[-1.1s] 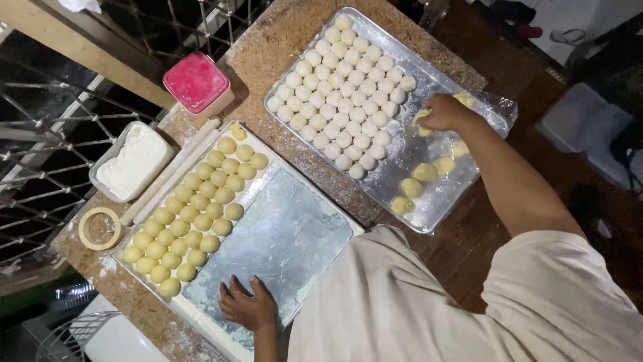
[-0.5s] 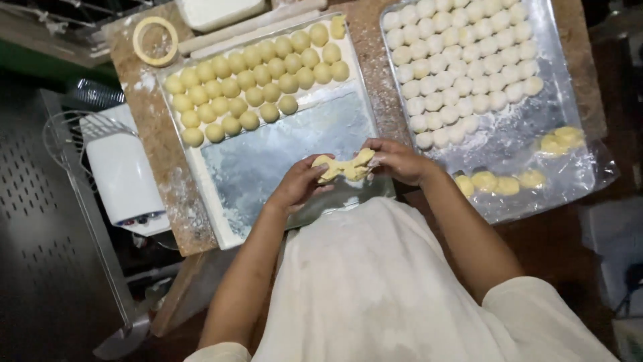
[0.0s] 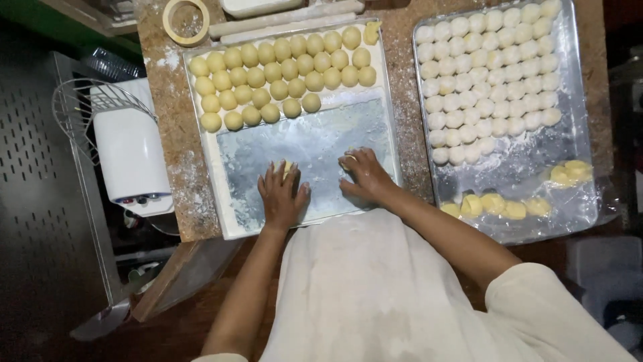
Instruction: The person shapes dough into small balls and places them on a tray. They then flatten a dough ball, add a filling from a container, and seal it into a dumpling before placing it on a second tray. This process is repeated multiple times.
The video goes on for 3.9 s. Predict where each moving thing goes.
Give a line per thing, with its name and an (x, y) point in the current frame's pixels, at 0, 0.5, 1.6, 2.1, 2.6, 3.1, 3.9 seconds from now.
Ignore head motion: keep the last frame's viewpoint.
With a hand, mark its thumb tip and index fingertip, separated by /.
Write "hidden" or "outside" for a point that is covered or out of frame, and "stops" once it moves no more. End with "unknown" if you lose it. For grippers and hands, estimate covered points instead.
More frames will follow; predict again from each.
yellow dough piece: (287, 170) hidden hidden (271, 159) hidden hidden (257, 174)
left hand: (306, 182)/(296, 163) (293, 179)/(290, 162) (301, 151)/(296, 135) (283, 156)/(276, 140) (281, 166)/(278, 152) (276, 176)/(277, 166) (273, 168)/(271, 164)
right hand: (345, 178)/(341, 158) (344, 161)/(337, 149) (333, 146)/(325, 130) (339, 147)/(334, 127) (344, 155)/(340, 136) (341, 164)/(335, 148) (341, 158)/(343, 151)

